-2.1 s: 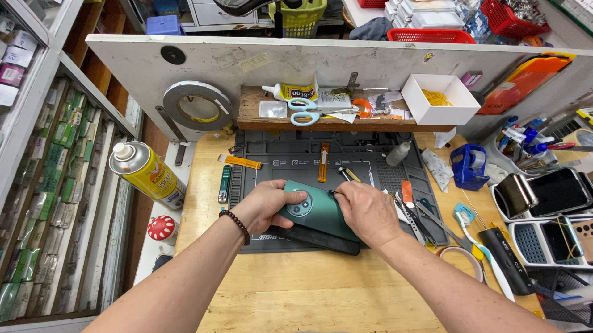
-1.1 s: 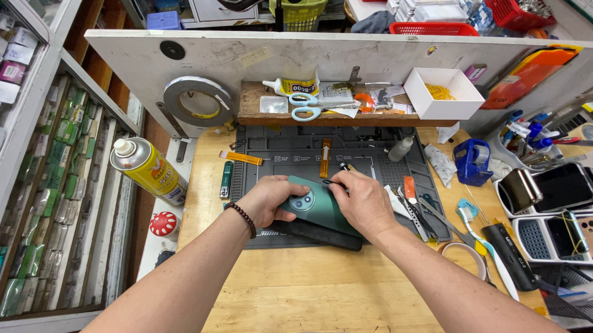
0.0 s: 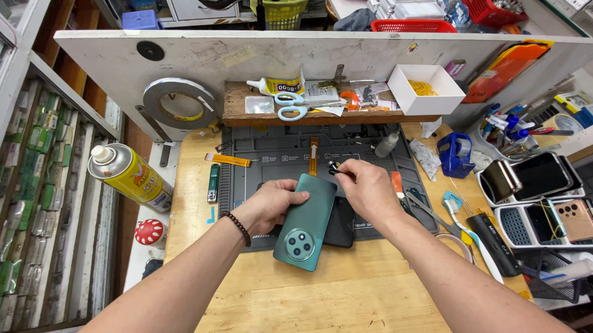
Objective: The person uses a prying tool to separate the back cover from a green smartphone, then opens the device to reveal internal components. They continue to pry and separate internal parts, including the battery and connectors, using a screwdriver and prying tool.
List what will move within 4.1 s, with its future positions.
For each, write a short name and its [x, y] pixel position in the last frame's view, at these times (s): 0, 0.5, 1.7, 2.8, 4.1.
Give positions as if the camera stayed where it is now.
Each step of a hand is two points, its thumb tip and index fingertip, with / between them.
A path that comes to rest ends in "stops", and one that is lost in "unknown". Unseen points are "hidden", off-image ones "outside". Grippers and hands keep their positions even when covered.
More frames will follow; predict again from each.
green smartphone: [307, 222] [307, 223] [312, 205] stops
small dark blue pry blade: [334, 169] [324, 177] [325, 197] [318, 179] [330, 179]
left hand: [308, 194]/[311, 193] [309, 195]/[313, 195] [299, 185]/[300, 188] [294, 187]/[296, 187] [293, 190]/[295, 187]
right hand: [337, 175]/[340, 171] [327, 179]/[331, 177] [329, 205]/[334, 204] [321, 181]/[324, 179] [335, 182]/[335, 176]

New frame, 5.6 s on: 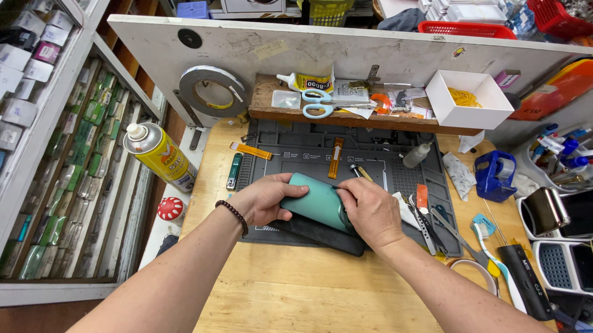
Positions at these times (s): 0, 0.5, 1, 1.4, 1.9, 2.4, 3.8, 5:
small dark blue pry blade: [337, 188] [339, 183] [322, 179] [325, 179] [334, 176] [339, 186] [337, 187] [331, 185]
right hand: [340, 191]/[343, 190] [343, 188]/[345, 183] [324, 183]/[328, 182] [328, 183]/[333, 183] [338, 181]/[342, 180] [344, 190]/[348, 190] [340, 191]/[344, 189] [334, 190]/[337, 189]

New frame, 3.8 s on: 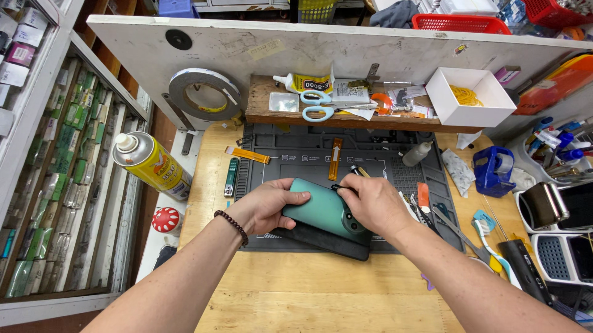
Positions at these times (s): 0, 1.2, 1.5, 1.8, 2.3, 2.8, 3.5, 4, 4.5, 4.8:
thin orange plastic pry card: [423, 194] [423, 194] [423, 194] [423, 194] [420, 190] [419, 187] [420, 194] [352, 192] [342, 189] [339, 187]
left hand: [308, 193]/[312, 191] [308, 194]/[313, 191] [308, 195]/[312, 193] [308, 196]/[312, 193] [305, 198]/[310, 192] [307, 194]/[308, 191] [315, 190]/[309, 190] [316, 188]/[311, 185] [327, 188]/[319, 180] [329, 183]/[328, 185]
right hand: [340, 191]/[343, 189] [334, 190]/[337, 189] [335, 192]/[337, 189] [331, 191]/[337, 195] [330, 193]/[335, 196] [411, 189]/[425, 187] [420, 186]/[425, 183] [349, 191]/[350, 189] [340, 190]/[342, 186] [339, 186]/[340, 184]

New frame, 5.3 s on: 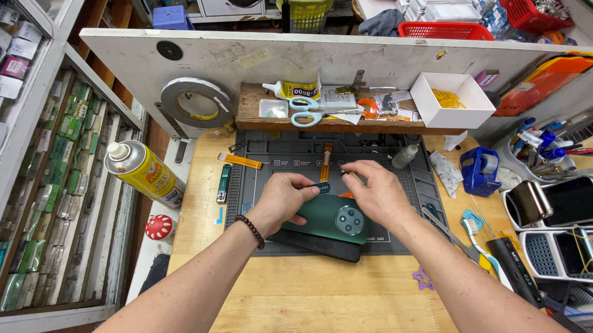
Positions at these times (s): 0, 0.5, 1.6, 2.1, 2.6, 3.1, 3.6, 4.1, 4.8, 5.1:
small dark blue pry blade: [321, 187] [339, 185] [335, 189] [324, 195] stops
left hand: [318, 189]/[318, 191] [317, 202]/[312, 193] stops
right hand: [344, 181]/[341, 171] [339, 187]/[339, 181] [339, 193]/[336, 186] [334, 201]/[335, 195] stops

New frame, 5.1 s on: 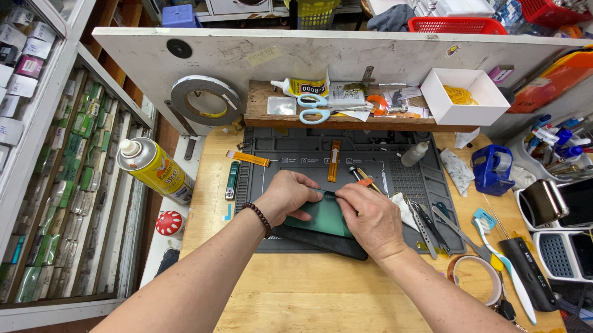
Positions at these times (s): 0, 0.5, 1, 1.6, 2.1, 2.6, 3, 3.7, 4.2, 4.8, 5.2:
small dark blue pry blade: [331, 193] [332, 187] [339, 189] [337, 188] [337, 190] [337, 190] [335, 191] [334, 188] [339, 190] stops
left hand: [322, 195]/[318, 191] [323, 196]/[318, 193] [323, 195]/[319, 191] [323, 196]/[319, 192] [323, 196]/[318, 191] [323, 195]/[318, 191] [322, 196]/[318, 192] [321, 198]/[317, 193] [329, 196]/[320, 196] [338, 191]/[333, 189] [338, 187]/[333, 185]
right hand: [340, 199]/[340, 193] [335, 190]/[339, 187] [342, 191]/[345, 188] [340, 191]/[343, 189] [341, 193]/[343, 190] [340, 193]/[343, 190] [339, 193]/[342, 191] [337, 193]/[341, 194] [364, 168]/[361, 163] [368, 180]/[366, 179] [358, 192]/[357, 188]

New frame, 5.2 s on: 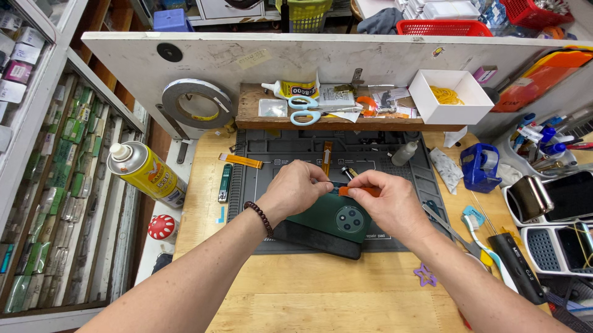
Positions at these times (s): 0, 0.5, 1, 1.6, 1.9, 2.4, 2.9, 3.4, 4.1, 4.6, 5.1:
green smartphone: [326, 216] [327, 214] [327, 215] [321, 217] [323, 219] [325, 226] [315, 189] [311, 184] [311, 172] stops
small dark blue pry blade: [335, 190] [337, 186] [337, 186] [294, 152] [257, 181] [251, 183] stops
thin orange plastic pry card: [358, 191] [359, 192] [358, 192] [357, 199] [358, 202] [358, 210] [349, 182] [337, 188] [332, 191] [334, 194] [332, 189]
black foam pad: [316, 240] [316, 240] [316, 240] [316, 240] [316, 240] [297, 234] [285, 180] [280, 168] stops
left hand: [331, 188]/[327, 185] [332, 189]/[325, 188] [330, 188]/[325, 189] [287, 157]/[282, 163] [254, 176]/[238, 179] [290, 256]/[282, 186] [286, 202]/[273, 163] [312, 198]/[312, 195] [314, 181]/[311, 180] stops
right hand: [351, 192]/[350, 188] [353, 191]/[352, 188] [350, 196]/[349, 191] [349, 205]/[347, 201] [348, 208]/[348, 204] [347, 216]/[345, 212] [338, 187]/[338, 183] [337, 190]/[335, 189] [332, 191]/[331, 190] stops

